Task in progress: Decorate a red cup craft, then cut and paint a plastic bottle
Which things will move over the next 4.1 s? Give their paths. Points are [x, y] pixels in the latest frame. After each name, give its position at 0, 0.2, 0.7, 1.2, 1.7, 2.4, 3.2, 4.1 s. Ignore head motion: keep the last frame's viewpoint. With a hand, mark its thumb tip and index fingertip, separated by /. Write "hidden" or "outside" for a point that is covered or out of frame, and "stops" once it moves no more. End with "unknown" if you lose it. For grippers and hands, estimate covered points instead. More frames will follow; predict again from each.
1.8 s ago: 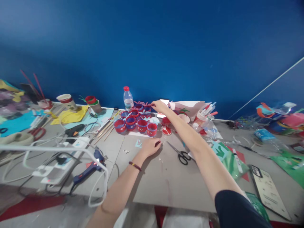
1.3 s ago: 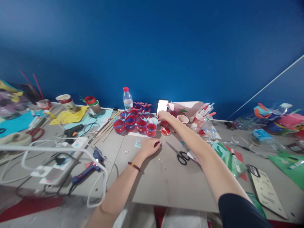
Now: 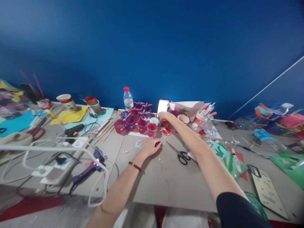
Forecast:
left hand: [160, 143]/[160, 145] [160, 143]/[160, 145] [160, 144]/[160, 145] [160, 144]/[160, 145] [160, 144]/[160, 145] [160, 143]/[160, 145] [160, 139]/[160, 143] [159, 135]/[161, 138]
right hand: [162, 123]/[160, 122] [161, 122]/[161, 120] [163, 120]/[163, 119] [159, 123]/[154, 118] [158, 126]/[153, 120] [161, 126]/[161, 122] [170, 123]/[167, 123] [164, 131]/[159, 129]

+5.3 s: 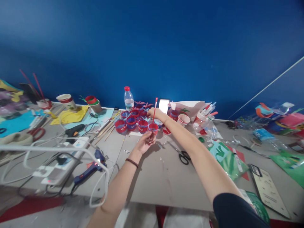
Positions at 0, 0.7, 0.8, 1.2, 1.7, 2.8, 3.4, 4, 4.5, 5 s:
red paintbrush: [154, 115] [164, 119] [164, 121] [162, 123] [160, 123] [165, 126] [164, 126] [163, 125] [161, 126] [159, 127]
red cup craft with blue trim: [143, 126] [143, 126] [143, 126] [143, 126] [142, 123] [153, 114] [152, 115] stops
red cup craft with blue trim: [153, 129] [153, 129] [153, 129] [153, 129] [153, 129] [153, 129] [153, 129] [153, 129] [153, 130] [143, 122]
left hand: [152, 131]/[154, 135] [157, 134]/[160, 138] [157, 135]/[160, 139] [155, 137]/[158, 141] [155, 137]/[157, 141] [157, 139]/[159, 142] [157, 139]/[160, 142] [157, 138]/[159, 142] [155, 140]/[157, 144] [154, 141]/[156, 145]
right hand: [149, 117]/[147, 118] [159, 112]/[156, 111] [158, 115]/[156, 114] [146, 123]/[145, 120] [144, 124]/[144, 124] [155, 113]/[155, 113] [154, 116]/[154, 117] [153, 115]/[152, 116] [154, 130]/[153, 127] [145, 123]/[144, 124]

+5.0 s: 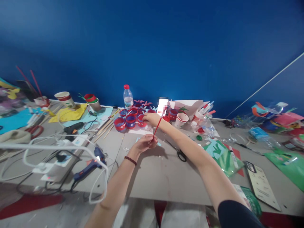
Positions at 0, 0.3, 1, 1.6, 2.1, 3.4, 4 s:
red paintbrush: [158, 125] [158, 125] [153, 115] [176, 136] [176, 137] [150, 103] [139, 103]
left hand: [153, 139]/[155, 142] [153, 138]/[156, 142] [151, 131]/[153, 134] [166, 144]/[168, 149] [169, 154]/[171, 155] [166, 145]/[169, 146] [166, 146]/[169, 146]
right hand: [144, 121]/[144, 122] [142, 121]/[141, 123] [165, 123]/[162, 121] [173, 149]/[172, 138] [173, 136]/[174, 134] [151, 106]/[150, 104] [145, 111]/[142, 107]

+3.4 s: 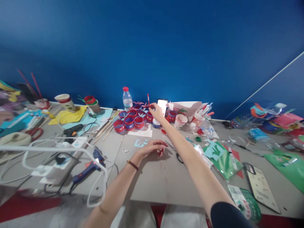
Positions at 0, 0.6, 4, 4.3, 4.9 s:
red paintbrush: [149, 104] [138, 105] stops
clear empty plastic bottle: [208, 130] [208, 130] [203, 119] [206, 121] [181, 145]
left hand: [165, 147]/[168, 147] [165, 148]/[168, 148] [140, 148]/[146, 143] [134, 143]/[141, 140] [131, 137]/[138, 135]
right hand: [150, 108]/[149, 106] [144, 112]/[142, 109] [196, 121]/[203, 120] [201, 121]/[210, 118] [181, 146]/[183, 137]

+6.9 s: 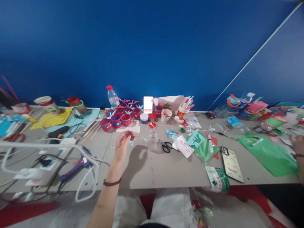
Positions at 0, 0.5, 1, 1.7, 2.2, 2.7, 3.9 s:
clear empty plastic bottle: [153, 141] [152, 141] [145, 129] [138, 127] [136, 128] [142, 129] [144, 135]
black-handled scissors: [164, 146] [164, 146] [164, 146] [162, 144] [162, 143] [161, 139] [160, 144]
left hand: [130, 136]/[131, 133] [156, 151]/[150, 133] [145, 132]/[147, 127] [135, 129]/[140, 126] [137, 130]/[139, 124] [141, 131]/[142, 127] [145, 135]/[142, 133]

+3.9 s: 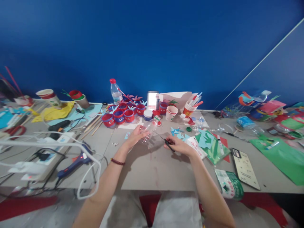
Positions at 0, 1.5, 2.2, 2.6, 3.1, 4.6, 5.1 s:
clear empty plastic bottle: [149, 131] [147, 132] [144, 130] stops
left hand: [149, 132]/[146, 130] [147, 132]/[145, 130] [143, 129]/[144, 129] [140, 128]/[142, 126] [139, 125]/[146, 126] [150, 134]/[143, 126] [149, 136]/[142, 123]

